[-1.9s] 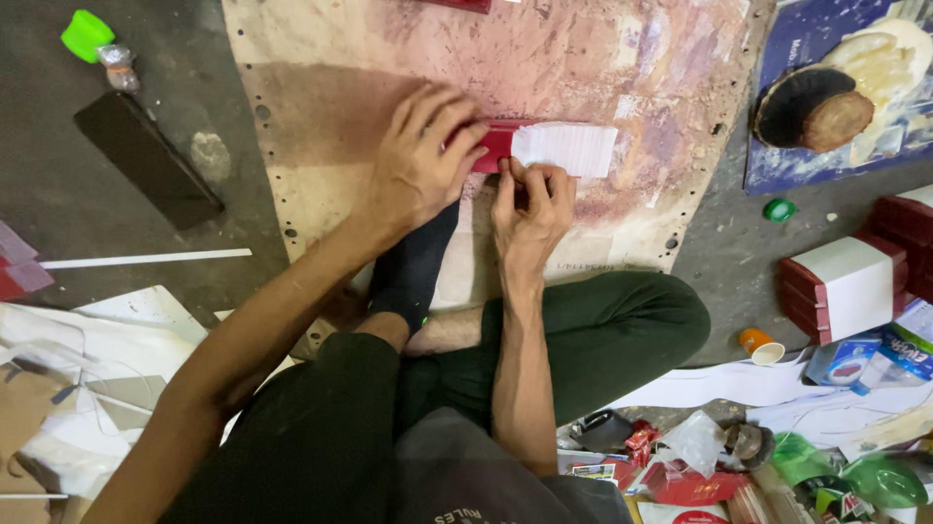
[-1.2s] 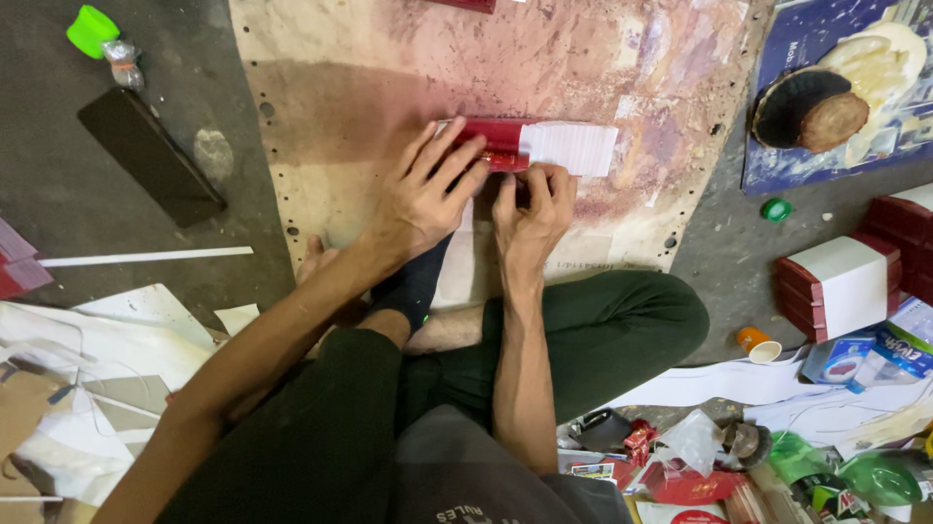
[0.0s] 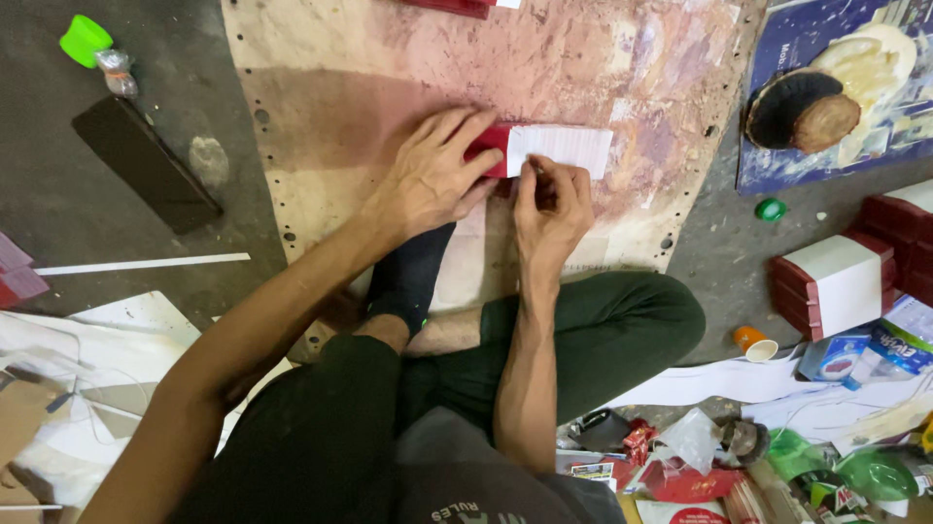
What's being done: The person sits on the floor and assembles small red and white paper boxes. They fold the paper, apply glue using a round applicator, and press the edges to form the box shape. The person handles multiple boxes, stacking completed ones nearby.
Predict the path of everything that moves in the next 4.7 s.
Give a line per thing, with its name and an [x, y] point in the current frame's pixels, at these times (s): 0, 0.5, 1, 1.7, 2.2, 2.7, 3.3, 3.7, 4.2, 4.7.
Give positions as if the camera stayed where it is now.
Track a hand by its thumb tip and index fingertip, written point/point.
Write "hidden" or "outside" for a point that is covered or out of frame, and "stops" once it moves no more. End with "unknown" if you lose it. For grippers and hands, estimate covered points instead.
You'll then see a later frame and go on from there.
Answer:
round black glue applicator with wooden knob: [805, 112] [805, 112] [805, 112] [805, 112] [805, 112] [805, 112] [805, 112] [805, 112] [863, 190] [844, 202]
blue magazine smeared with glue: [853, 90] [853, 90] [853, 90] [853, 90] [853, 90] [853, 90] [853, 90] [853, 90] [907, 127] [869, 94]
left hand: [490, 186]/[495, 153] [481, 185]/[492, 150] [484, 184]/[501, 145] [496, 178]/[518, 148] [499, 179]/[516, 144] [497, 178]/[518, 145] [497, 178]/[517, 148] [497, 187]/[516, 151] [483, 191]/[510, 155] [473, 186]/[505, 158]
right hand: [531, 168]/[536, 157] [533, 171]/[535, 157] [534, 175]/[538, 152] [528, 160]/[584, 127] [517, 156]/[583, 119] [514, 173]/[525, 165] [512, 173]/[524, 163] [727, 166]/[750, 156] [903, 170]/[919, 148] [862, 175]/[863, 170]

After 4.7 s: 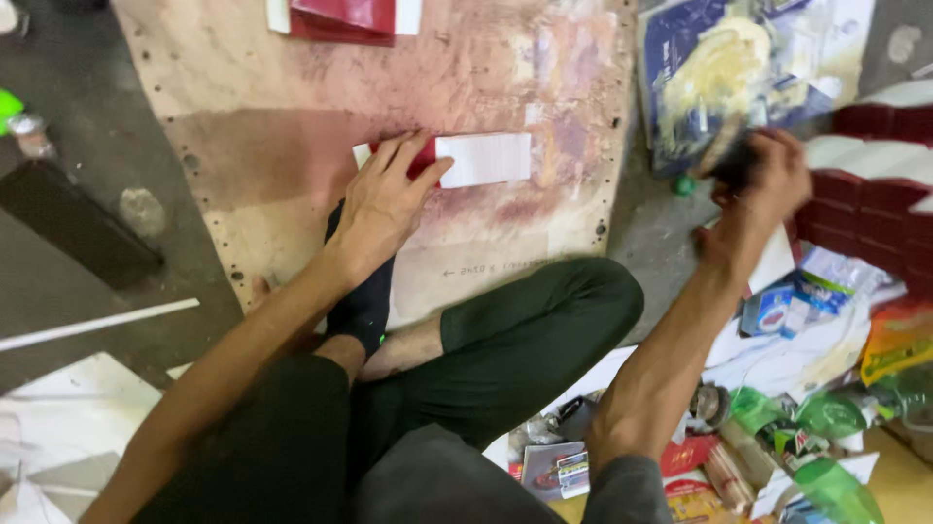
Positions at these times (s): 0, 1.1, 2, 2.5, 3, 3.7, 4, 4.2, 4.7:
round black glue applicator with wooden knob: [744, 160] [524, 159] [502, 144] [547, 134] [463, 185] [538, 144] [553, 175] [575, 169] [495, 130]
left hand: [421, 192]/[446, 161] [423, 190]/[404, 110] [430, 182]/[406, 107] [432, 189]/[413, 122] [423, 189]/[407, 116] [431, 191]/[467, 165] [437, 189]/[466, 164] [438, 190]/[464, 163] [424, 188]/[403, 106]
right hand: [754, 135]/[754, 131] [515, 172]/[550, 136] [481, 158]/[511, 126] [522, 153]/[544, 128] [440, 180]/[462, 140] [520, 160]/[542, 136] [524, 175]/[567, 151] [548, 156]/[589, 143] [461, 135]/[492, 102]

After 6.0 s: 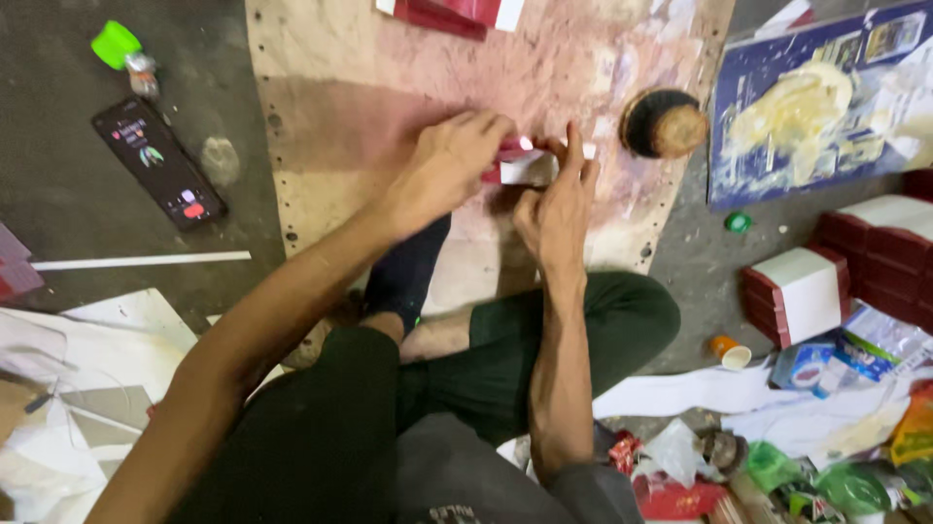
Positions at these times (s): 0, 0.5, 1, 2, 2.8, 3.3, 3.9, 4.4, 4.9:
stack of red and white paper box blanks: [513, 166] [529, 161] [552, 166] [505, 182] [496, 173] [473, 174] [465, 183] stops
second stack of red and white paper box blanks: [499, 148] [285, 75] stops
left hand: [479, 162]/[501, 126] [418, 102]/[426, 74] [534, 174]/[557, 127] [507, 200]/[505, 156] [462, 176]/[483, 129] [440, 178]/[458, 159] [445, 212]/[462, 174] stops
right hand: [545, 194]/[580, 122] [543, 207]/[572, 136] [528, 222]/[567, 183] [524, 200]/[522, 186] [482, 183]/[496, 180] [580, 199]/[596, 205] [508, 174]/[528, 157] [515, 176]/[532, 155] [507, 172]/[524, 157]

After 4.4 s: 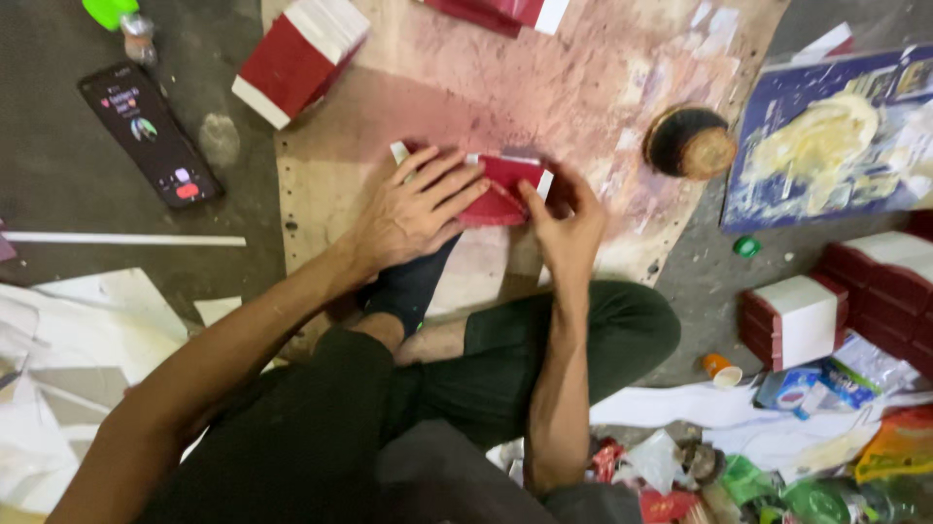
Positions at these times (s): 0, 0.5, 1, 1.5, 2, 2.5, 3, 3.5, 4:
stack of red and white paper box blanks: [483, 186] [482, 181] [479, 182] [478, 181] [479, 180] [480, 182] [475, 178] [476, 156] [469, 154]
left hand: [458, 224]/[482, 180] [464, 220]/[485, 178] [460, 222]/[485, 177] [462, 217]/[483, 173] [455, 216]/[479, 174] [458, 215]/[479, 177] [462, 213]/[481, 170] [457, 206]/[474, 163] [449, 200]/[468, 155]
right hand: [534, 183]/[554, 163] [527, 178]/[545, 164] [527, 181]/[544, 169] [533, 175]/[568, 154] [565, 193]/[617, 162] [538, 175]/[550, 165] [523, 174]/[538, 159] [525, 151]/[547, 141] [520, 156]/[537, 145]

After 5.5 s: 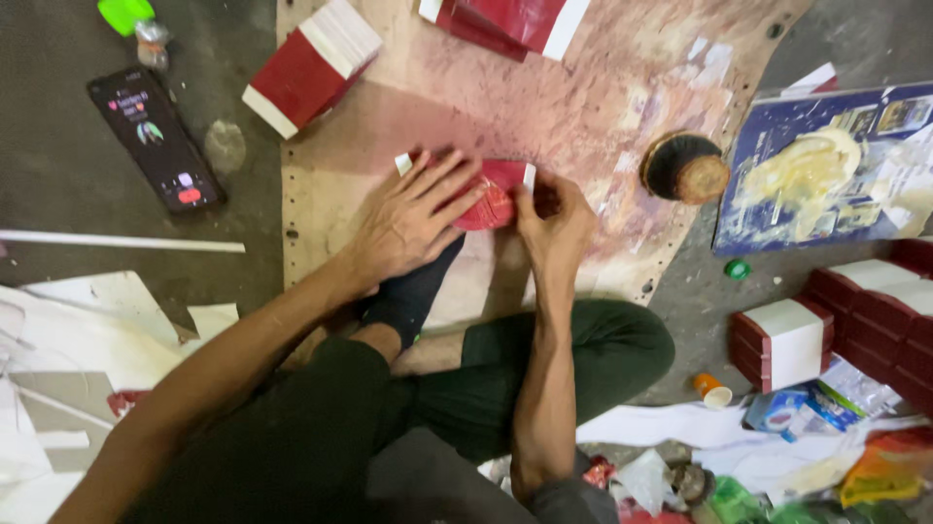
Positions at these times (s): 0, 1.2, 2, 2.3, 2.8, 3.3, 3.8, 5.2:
stack of red and white paper box blanks: [472, 192] [469, 186] [467, 185] [469, 183] [465, 183] [465, 184] [462, 180] [458, 175]
left hand: [459, 231]/[481, 185] [457, 228]/[478, 179] [453, 227]/[471, 183] [456, 228]/[472, 175] [454, 229]/[468, 176] [455, 226]/[466, 178] [452, 224]/[465, 174] [445, 223]/[451, 170]
right hand: [521, 187]/[542, 174] [507, 181]/[524, 167] [517, 178]/[533, 162] [521, 176]/[540, 153] [499, 180]/[524, 154] [489, 183]/[517, 154] [493, 172]/[521, 143] [476, 176]/[513, 140]

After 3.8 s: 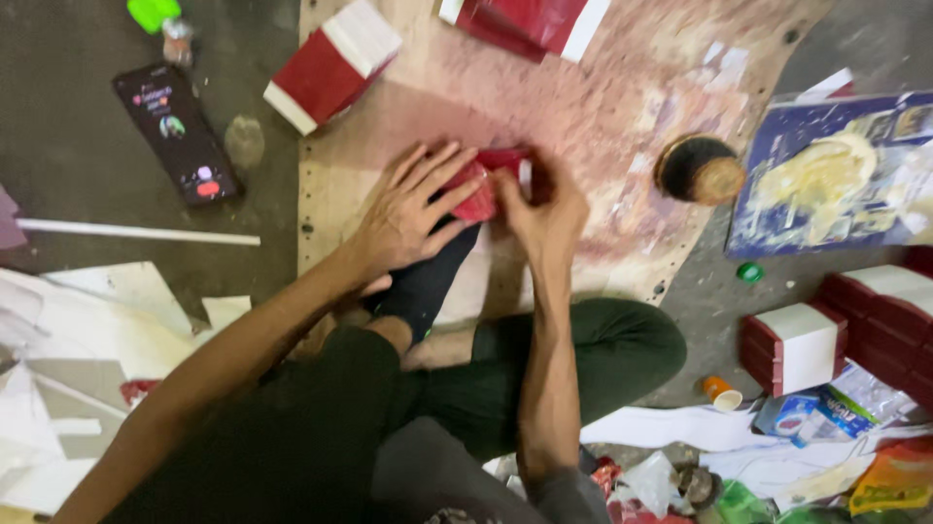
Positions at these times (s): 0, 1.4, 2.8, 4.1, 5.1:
left hand: [466, 224]/[480, 174] [459, 223]/[467, 170] [459, 220]/[463, 163] [458, 220]/[458, 163] [451, 222]/[450, 168]
right hand: [507, 173]/[535, 145] [491, 177]/[528, 141] [507, 163]/[530, 140] [508, 162]/[525, 135] [479, 170]/[506, 141]

